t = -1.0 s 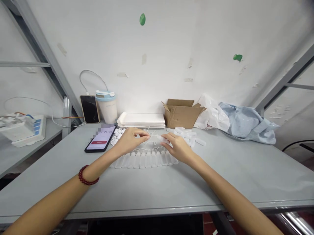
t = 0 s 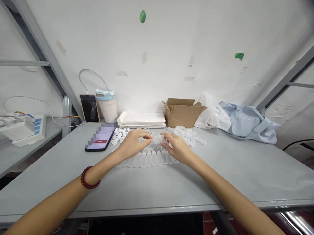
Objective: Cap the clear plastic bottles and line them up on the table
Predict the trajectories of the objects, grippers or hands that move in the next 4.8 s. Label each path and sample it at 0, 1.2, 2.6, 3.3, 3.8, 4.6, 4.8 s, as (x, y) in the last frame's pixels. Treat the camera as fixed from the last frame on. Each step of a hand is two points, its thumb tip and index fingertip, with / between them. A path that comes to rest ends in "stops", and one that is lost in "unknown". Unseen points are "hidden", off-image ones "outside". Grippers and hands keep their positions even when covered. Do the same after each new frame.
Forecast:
clear plastic bottle: (159, 139) (149, 158) (98, 188) stops
clear plastic bottle: hidden hidden hidden (178, 133) (170, 134) (166, 137) (157, 144)
white tethered bottle cap: (152, 138) (150, 148) hidden (108, 176) stops
white tethered bottle cap: hidden hidden hidden (144, 136) (136, 136) (141, 140) (145, 143)
left hand: (152, 139)/(154, 141) (152, 165)/(155, 149) (100, 196)/(115, 176) (142, 140)/(142, 143) (135, 137)/(137, 140) (141, 140)/(142, 142) (144, 144)/(146, 145)
right hand: (161, 143)/(159, 135) (153, 155)/(145, 150) (163, 138)/(161, 138) (180, 132)/(175, 131) (171, 132)/(168, 132) (167, 136)/(160, 131) (155, 147)/(153, 142)

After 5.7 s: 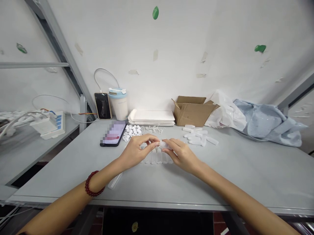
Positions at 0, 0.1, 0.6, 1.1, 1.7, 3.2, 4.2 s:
clear plastic bottle: (163, 145) (163, 145) (164, 148) (162, 149) (165, 154) (120, 182) (121, 182)
white tethered bottle cap: (159, 143) (160, 143) (160, 144) (160, 145) hidden hidden (127, 172)
left hand: (158, 143)/(160, 144) (159, 144)/(160, 144) (160, 148)/(162, 145) (161, 148)/(162, 146) (165, 157)/(169, 145) (115, 190)/(131, 176) (163, 139)/(165, 142)
right hand: (164, 150)/(161, 143) (164, 150)/(160, 143) (162, 154)/(160, 142) (160, 156)/(158, 143) (162, 149)/(162, 145) (167, 144)/(166, 141) (202, 138)/(193, 135)

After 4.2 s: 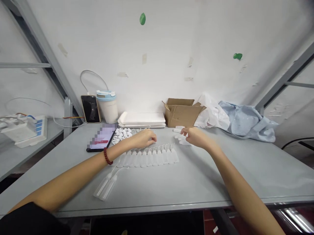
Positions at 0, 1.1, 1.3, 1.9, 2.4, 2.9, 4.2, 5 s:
clear plastic bottle: (184, 137) (157, 148) (157, 148) (156, 146) (155, 148) (155, 148) (118, 189) (116, 188)
white tethered bottle cap: (155, 140) (150, 146) (151, 146) (152, 144) (153, 145) (153, 144) (123, 176) (121, 175)
left hand: (154, 141)/(156, 144) (150, 142)/(151, 142) (152, 145)/(153, 145) (152, 143)/(154, 145) (153, 147)/(154, 146) (152, 146)/(154, 141) (111, 198)/(124, 179) (109, 197)/(122, 180)
right hand: (191, 138)/(183, 136) (159, 151)/(159, 147) (157, 152)/(154, 147) (156, 149)/(154, 144) (154, 152)/(154, 144) (151, 152)/(152, 144) (153, 149)/(153, 154) (155, 148)/(155, 154)

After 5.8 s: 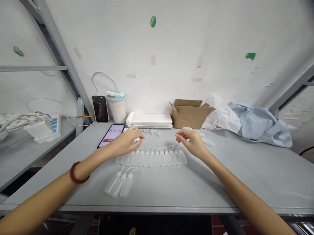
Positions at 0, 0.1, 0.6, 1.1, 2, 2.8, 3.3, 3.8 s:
clear plastic bottle: hidden hidden (190, 138) (191, 137) (170, 143) (164, 147) (162, 148) (162, 149)
white tethered bottle cap: hidden hidden hidden (153, 129) (147, 122) (158, 142) (160, 144) (161, 145)
left hand: (142, 141)/(144, 142) (146, 135)/(147, 136) (150, 130)/(150, 134) (153, 130)/(152, 133) (147, 124)/(148, 125) (159, 140)/(158, 141) (162, 144)/(161, 146) (161, 146)/(163, 147)
right hand: (177, 135)/(176, 139) (180, 133)/(179, 137) (193, 138)/(187, 137) (196, 140)/(190, 141) (168, 145)/(164, 141) (164, 150)/(162, 143) (162, 152)/(161, 144) (161, 153)/(160, 143)

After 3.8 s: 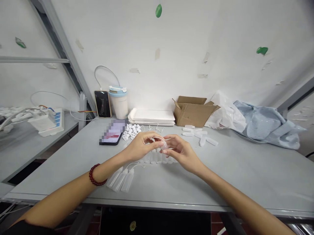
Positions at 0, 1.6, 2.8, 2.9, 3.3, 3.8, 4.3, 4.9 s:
clear plastic bottle: (164, 146) (167, 147) (165, 150) (165, 151) (163, 158) (161, 166) (136, 184) (135, 181)
white tethered bottle cap: (163, 142) (168, 140) (165, 143) (165, 143) (165, 149) (162, 154) (141, 171) (139, 169)
right hand: (164, 150)/(163, 140) (164, 147)/(167, 141) (163, 150)/(163, 143) (164, 149)/(162, 143) (167, 154)/(157, 151) (162, 160)/(152, 161) (168, 145)/(165, 148) (171, 140)/(170, 146)

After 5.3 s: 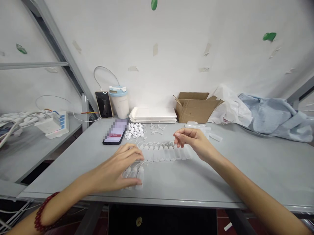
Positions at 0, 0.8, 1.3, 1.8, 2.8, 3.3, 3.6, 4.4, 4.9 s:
clear plastic bottle: hidden hidden (192, 130) (191, 131) (166, 144) (167, 142) (167, 142) (166, 149) (145, 185)
white tethered bottle cap: hidden hidden (146, 131) (154, 131) (163, 140) (165, 138) (166, 138) (167, 141) (148, 172)
left hand: (140, 179)/(144, 162) (145, 135)/(145, 139) (146, 132)/(146, 134) (155, 131)/(154, 134) (162, 141)/(165, 140) (160, 146)/(169, 144) (162, 145)/(167, 140) (165, 155)/(170, 142) (143, 193)/(150, 176)
right hand: (176, 134)/(176, 139) (201, 126)/(196, 125) (197, 132)/(190, 130) (195, 133)/(189, 130) (167, 147)/(161, 137) (167, 145)/(165, 136) (168, 147)/(167, 139) (166, 150)/(167, 144) (172, 142)/(171, 142)

